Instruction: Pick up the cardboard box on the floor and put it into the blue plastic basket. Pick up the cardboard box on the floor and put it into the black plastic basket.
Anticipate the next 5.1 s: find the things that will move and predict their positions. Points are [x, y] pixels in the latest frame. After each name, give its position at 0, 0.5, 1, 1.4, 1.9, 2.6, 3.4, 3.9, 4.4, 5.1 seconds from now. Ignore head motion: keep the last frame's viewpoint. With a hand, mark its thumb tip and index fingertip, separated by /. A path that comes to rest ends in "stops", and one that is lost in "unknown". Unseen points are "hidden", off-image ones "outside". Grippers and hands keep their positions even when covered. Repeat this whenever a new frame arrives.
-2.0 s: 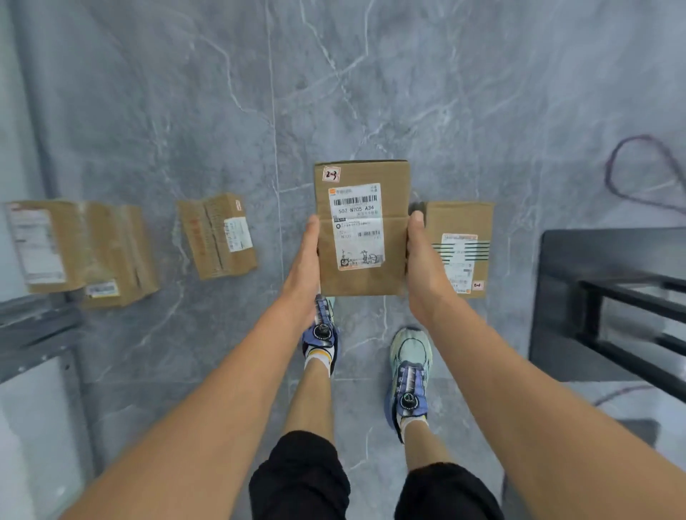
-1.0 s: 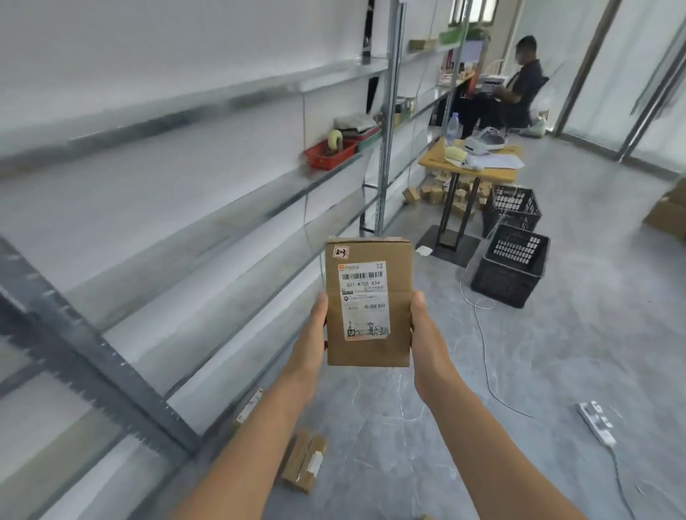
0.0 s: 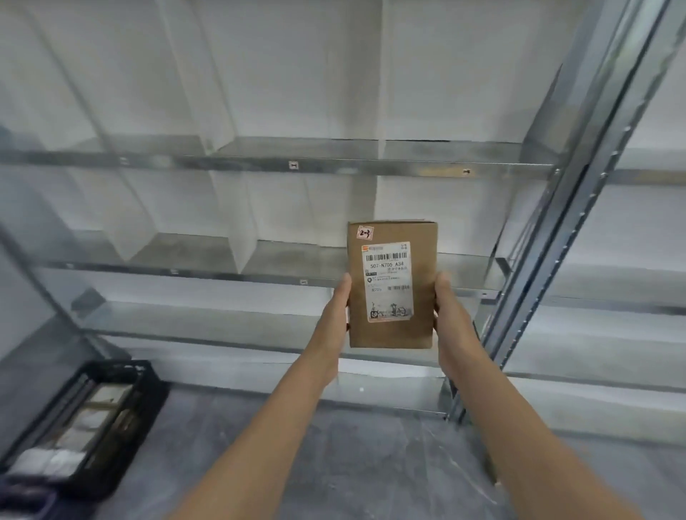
cardboard box with orange-logo shipping label: [392, 284] [201, 277] [55, 333] outside outside outside outside outside outside outside
left hand: [347, 275]/[375, 279] [167, 293]/[199, 286] [22, 377]/[57, 364] outside outside outside outside outside outside outside
right hand: [442, 276]/[414, 283] [257, 258]/[236, 275] [123, 307]/[103, 331] outside outside outside outside outside outside outside

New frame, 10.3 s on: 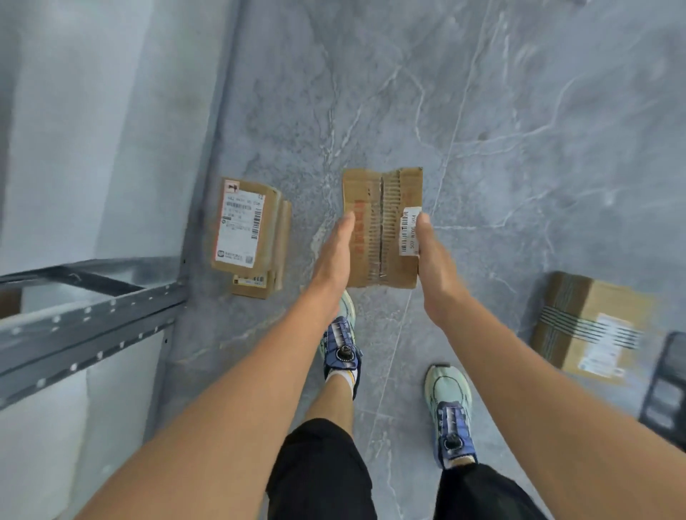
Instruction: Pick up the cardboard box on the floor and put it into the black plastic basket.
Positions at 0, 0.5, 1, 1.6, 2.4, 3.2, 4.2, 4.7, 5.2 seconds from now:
worn cardboard box with taped center seam: [382, 227] hidden hidden hidden hidden hidden outside outside outside

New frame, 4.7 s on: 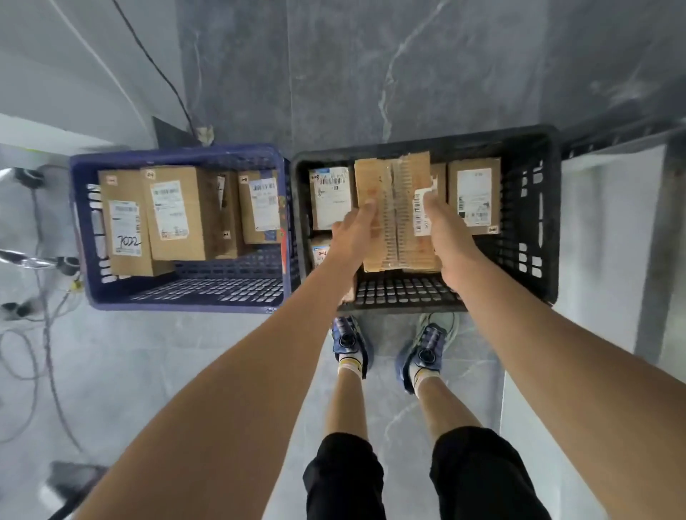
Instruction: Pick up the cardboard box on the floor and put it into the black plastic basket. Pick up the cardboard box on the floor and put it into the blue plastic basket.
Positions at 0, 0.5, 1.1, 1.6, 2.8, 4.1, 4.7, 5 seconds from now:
worn cardboard box with taped center seam: [397, 212] [389, 204] [385, 217] [384, 203] hidden hidden hidden hidden
left hand: [375, 199]/[381, 220] [362, 195]/[371, 210] [368, 213]/[365, 215] [373, 200]/[371, 203] unknown
right hand: [427, 192]/[415, 201] [409, 191]/[405, 194] [404, 197]/[400, 202] [398, 190]/[413, 190] unknown

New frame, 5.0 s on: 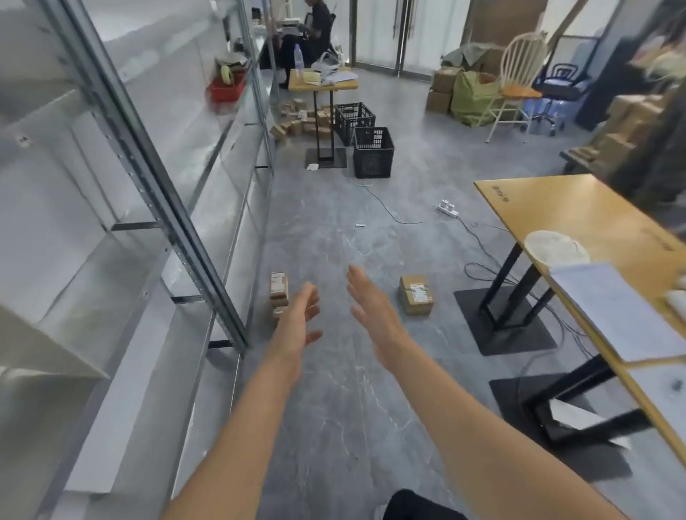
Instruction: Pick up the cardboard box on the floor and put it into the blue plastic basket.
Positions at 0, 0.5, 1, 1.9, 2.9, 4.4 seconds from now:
cardboard box with green-striped tape: [416, 294] [416, 294] [416, 294] [416, 294] [414, 283] [365, 54]
left hand: [308, 283]/[320, 289] [393, 257]/[394, 266] [433, 224]/[432, 235] [414, 248]/[414, 257] [403, 274]/[410, 280] [360, 41]/[362, 49]
right hand: [352, 267]/[348, 266] [430, 249]/[425, 252] [470, 214]/[463, 225] [440, 243]/[441, 255] [426, 274]/[418, 280] [382, 41]/[366, 46]

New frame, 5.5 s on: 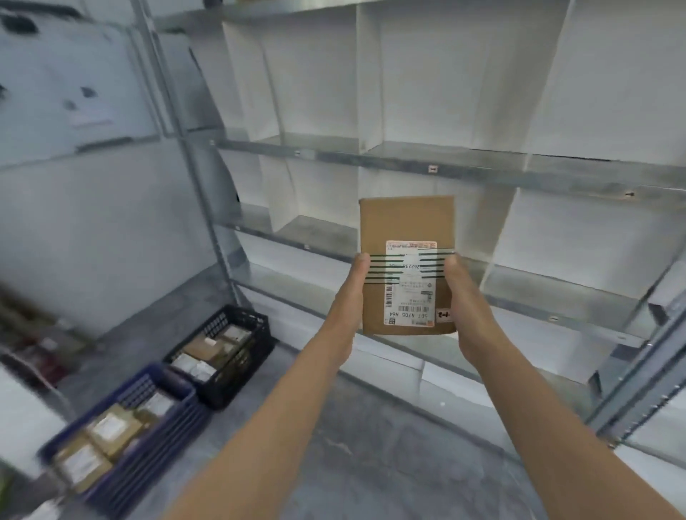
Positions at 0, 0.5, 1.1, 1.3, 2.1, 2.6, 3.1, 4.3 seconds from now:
cardboard box with green-striped tape: [407, 266] [264, 258] [176, 292] [147, 304] [124, 332] [135, 374] [143, 392] [145, 391]
left hand: [364, 256]/[391, 264] [229, 259]/[242, 262] [146, 302]/[161, 299] [116, 316]/[128, 312] [101, 338]/[111, 347] [113, 371]/[125, 391] [128, 390]/[136, 401] [134, 391]/[130, 406]
right hand: [452, 255]/[425, 260] [294, 245]/[278, 255] [200, 275]/[191, 283] [169, 284]/[166, 287] [138, 320]/[133, 325] [146, 360]/[148, 371] [150, 380]/[155, 389] [150, 380]/[155, 384]

